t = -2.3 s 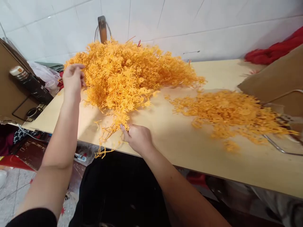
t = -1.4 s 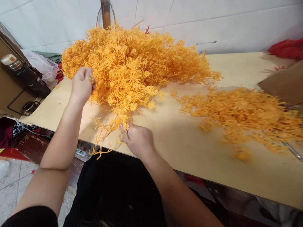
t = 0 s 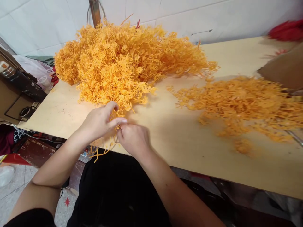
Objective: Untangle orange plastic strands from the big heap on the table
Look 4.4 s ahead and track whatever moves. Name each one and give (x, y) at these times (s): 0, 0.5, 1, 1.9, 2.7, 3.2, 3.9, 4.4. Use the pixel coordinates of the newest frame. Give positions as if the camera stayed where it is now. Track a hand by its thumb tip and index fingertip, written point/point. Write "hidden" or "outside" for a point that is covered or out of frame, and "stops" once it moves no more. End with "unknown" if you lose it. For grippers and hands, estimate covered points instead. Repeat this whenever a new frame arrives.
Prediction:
branched orange plastic strand: (109, 136) (110, 130) (100, 124) (107, 131) (98, 135) (101, 127) (103, 133) (103, 130)
left hand: (123, 118)/(118, 111) (113, 107)/(111, 111) (91, 82)/(92, 86) (107, 125)/(104, 128) (98, 132)/(98, 128) (107, 127)/(104, 123) (100, 127)/(101, 132) (99, 126)/(95, 134)
right hand: (121, 128)/(122, 130) (119, 127)/(122, 129) (117, 124)/(120, 130) (115, 123)/(117, 126) (97, 115)/(105, 120) (98, 113)/(102, 115) (101, 113)/(104, 117) (100, 111)/(100, 113)

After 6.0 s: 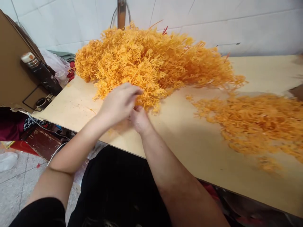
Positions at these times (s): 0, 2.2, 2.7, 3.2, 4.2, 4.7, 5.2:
branched orange plastic strand: (118, 128) (108, 126) (119, 126) (127, 131) (112, 123) (121, 138) (122, 138)
left hand: (136, 98)/(144, 97) (92, 129)/(89, 125) (119, 121)/(120, 121) (128, 126)/(124, 127) unknown

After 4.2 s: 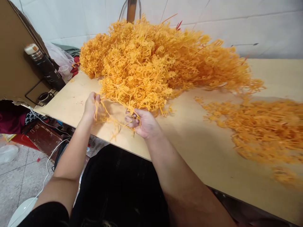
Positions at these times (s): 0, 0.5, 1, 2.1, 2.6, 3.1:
branched orange plastic strand: (116, 121) (125, 137) (126, 137) (122, 133) stops
small orange plastic sprig: hidden hidden hidden (54, 103) (227, 87) hidden
right hand: (128, 112)/(137, 113) (125, 103)/(124, 105) (125, 104)/(130, 106) (131, 100)/(136, 103) unknown

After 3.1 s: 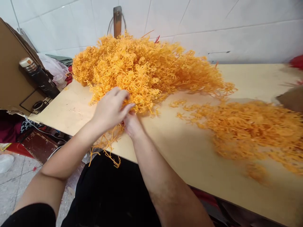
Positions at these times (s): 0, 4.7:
left hand: (134, 105)/(129, 103) (100, 109)/(95, 111)
right hand: (118, 106)/(117, 107) (115, 113)/(116, 104)

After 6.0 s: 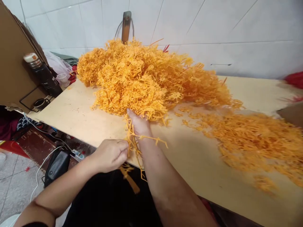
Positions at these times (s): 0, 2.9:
branched orange plastic strand: (133, 142) (122, 140)
left hand: (124, 146)/(120, 153) (115, 121)/(115, 124)
right hand: (126, 109)/(128, 103) (124, 109)/(121, 108)

